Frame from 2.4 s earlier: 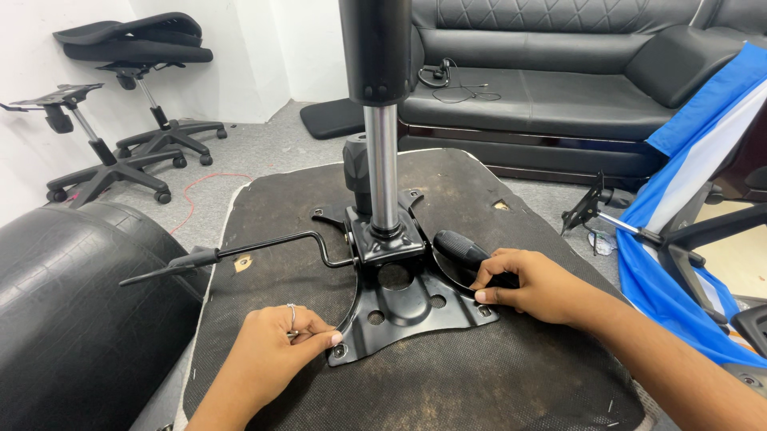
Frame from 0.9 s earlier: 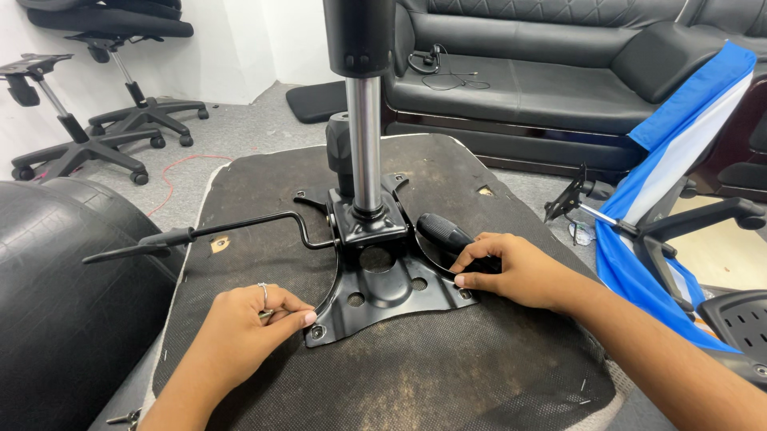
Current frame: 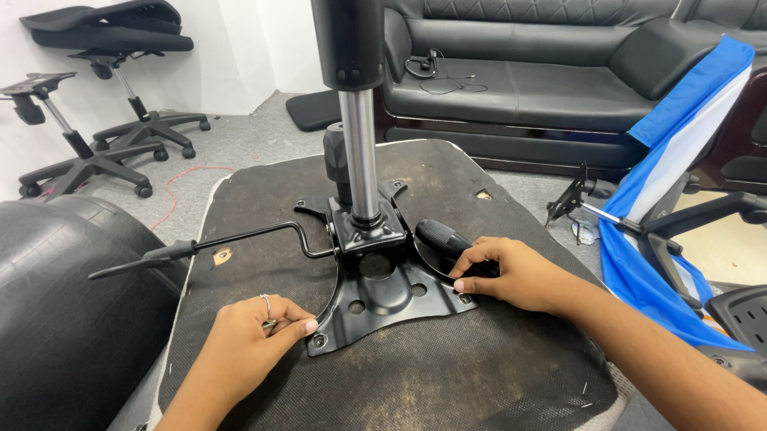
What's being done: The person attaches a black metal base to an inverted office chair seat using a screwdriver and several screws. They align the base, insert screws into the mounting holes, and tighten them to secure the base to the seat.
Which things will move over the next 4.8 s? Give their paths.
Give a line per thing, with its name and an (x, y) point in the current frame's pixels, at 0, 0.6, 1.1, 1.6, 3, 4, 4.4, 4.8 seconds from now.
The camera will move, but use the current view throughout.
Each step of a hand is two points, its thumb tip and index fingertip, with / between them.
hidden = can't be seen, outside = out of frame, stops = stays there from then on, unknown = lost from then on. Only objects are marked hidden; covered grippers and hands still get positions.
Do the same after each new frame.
small metal screw: (270, 326) (268, 324) (269, 326) (270, 327) (286, 314) stops
left hand: (313, 323)/(310, 317) (317, 328)/(310, 322) (318, 331)/(311, 328) (317, 332)/(312, 329) (322, 311)/(318, 314) stops
right hand: (457, 289)/(455, 283) (459, 293)/(460, 286) (462, 294)/(467, 289) (463, 295)/(468, 290) (473, 285)/(462, 287) (473, 294)/(461, 288) (466, 295)/(461, 284) (460, 293)/(458, 284)

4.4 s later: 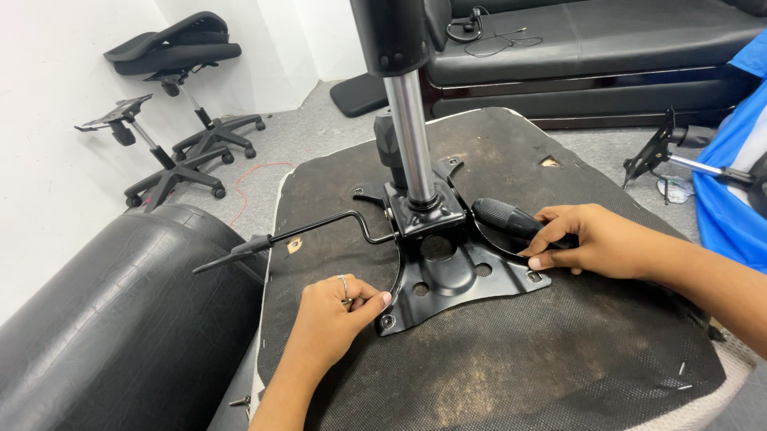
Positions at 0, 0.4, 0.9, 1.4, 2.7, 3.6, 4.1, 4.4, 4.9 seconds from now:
black-handled screwdriver: (518, 224) (518, 224) (517, 224) (519, 220) (493, 213) (477, 174) (478, 173) (475, 179) (484, 170)
small metal screw: (348, 302) (347, 300) (351, 301) (354, 303) (348, 297) (353, 301) (378, 290) (383, 307) (382, 313)
left hand: (386, 299)/(376, 303) (384, 298)/(375, 305) (388, 300)/(378, 308) (391, 307)/(386, 305) (353, 269)/(361, 265) (383, 294)/(392, 283) (384, 302)/(387, 288) (389, 315)/(389, 299) (385, 322)/(389, 294)
right hand: (530, 268)/(522, 257) (523, 267)/(519, 257) (531, 268)/(525, 267) (536, 266)/(533, 267) (486, 242)/(477, 185) (447, 181)/(458, 141) (455, 192)/(464, 120) (449, 208)/(461, 127) (458, 199)/(473, 126)

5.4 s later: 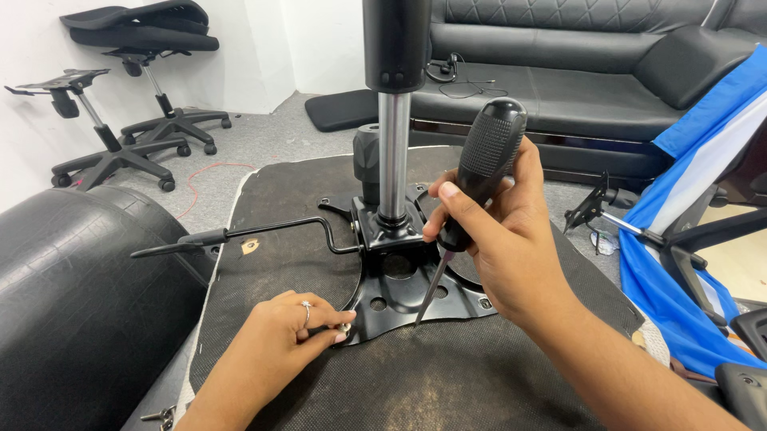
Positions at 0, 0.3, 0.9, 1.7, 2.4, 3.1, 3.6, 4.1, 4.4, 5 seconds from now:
black-handled screwdriver: (476, 182) (472, 176) (443, 155) (420, 172) (381, 187) (359, 184) (340, 187) (327, 195) (337, 194) (335, 202)
left hand: (342, 340)/(353, 312) (340, 335)/(347, 314) (331, 334)/(337, 318) (336, 347)/(340, 321) (340, 335)/(337, 323) (340, 335)/(338, 324) (347, 338)/(342, 327) (347, 340)/(348, 327) (349, 344)/(348, 326) (347, 339)/(355, 329)
right hand: (450, 193)/(484, 133) (437, 185)/(459, 136) (413, 149)/(438, 127) (392, 172)/(416, 131) (347, 203)/(366, 143) (336, 209)/(349, 141) (308, 222)/(331, 60) (320, 230)/(292, 99) (323, 230)/(307, 106) (303, 231)/(304, 114)

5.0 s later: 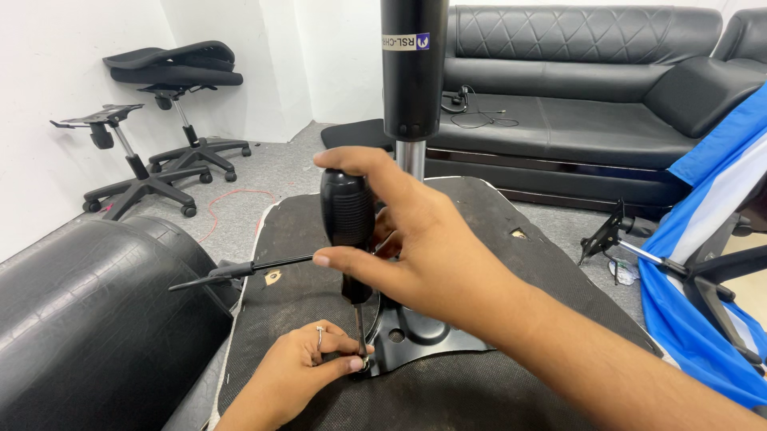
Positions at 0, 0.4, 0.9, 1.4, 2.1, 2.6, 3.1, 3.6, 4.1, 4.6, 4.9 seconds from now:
black-handled screwdriver: (350, 237) (352, 234) (351, 230) (349, 234) (332, 233) (335, 235) (348, 228) (347, 227) (342, 231) (341, 240) (339, 230)
right hand: (321, 264)/(323, 159) (337, 260)/(329, 160) (328, 254)/(319, 151) (313, 254)/(325, 157) (327, 254)/(307, 139) (311, 258)/(300, 155) (316, 243)/(315, 159) (322, 242)/(310, 158) (315, 247)/(304, 160) (309, 264)/(302, 172) (333, 244)/(307, 164)

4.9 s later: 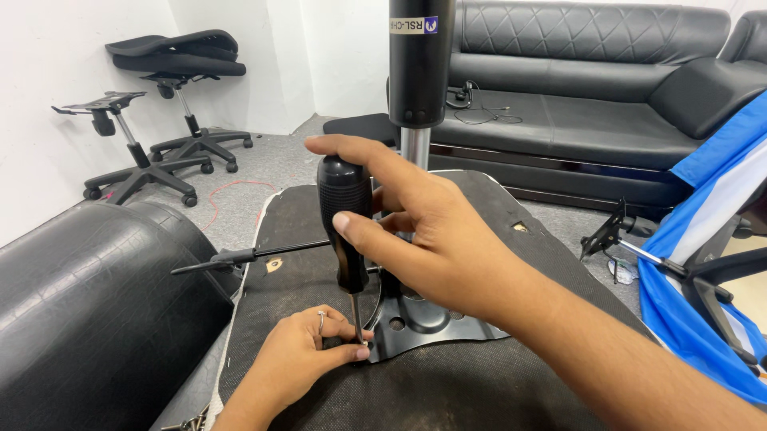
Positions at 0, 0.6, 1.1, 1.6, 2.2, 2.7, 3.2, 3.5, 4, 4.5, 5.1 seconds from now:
black-handled screwdriver: (346, 215) (348, 216) (348, 211) (345, 215) (342, 215) (336, 221) (353, 215) (337, 219) (331, 222) (340, 218) (335, 226)
left hand: (367, 354)/(367, 334) (365, 352)/(367, 338) (365, 353)/(354, 338) (363, 354)/(366, 337) (363, 353)/(357, 338) (359, 350)/(364, 342) (364, 352)/(366, 338) (362, 350)/(365, 344) (362, 349)/(354, 351) (365, 355)/(359, 341) (365, 356)/(362, 337)
right hand: (341, 229)/(316, 149) (330, 231)/(320, 140) (342, 226)/(321, 132) (342, 231)/(325, 142) (331, 233)/(325, 137) (324, 239)/(313, 137) (328, 234)/(324, 131) (318, 237)/(304, 137) (312, 239)/(301, 143) (324, 236)/(313, 139) (310, 250)/(303, 147)

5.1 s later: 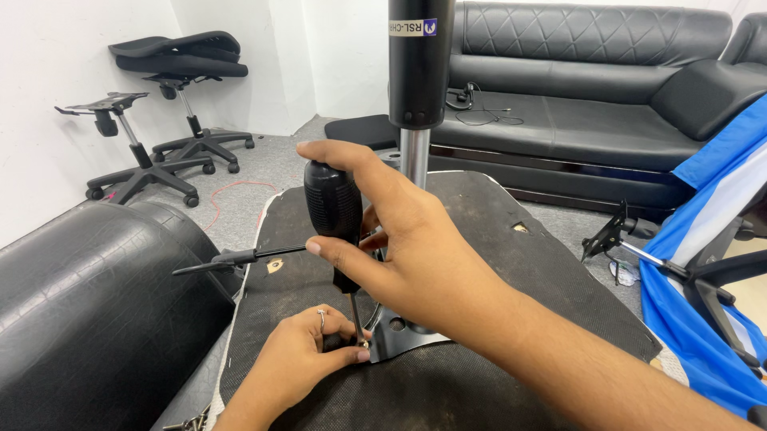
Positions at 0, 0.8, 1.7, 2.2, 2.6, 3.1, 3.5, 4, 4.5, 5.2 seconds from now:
right hand: (312, 251)/(305, 148) (317, 250)/(312, 147) (307, 246)/(301, 148) (325, 240)/(303, 149) (317, 243)/(305, 156) (312, 248)/(291, 162) (311, 238)/(317, 157) (307, 247)/(303, 152) (306, 253)/(299, 157) (311, 244)/(330, 144)

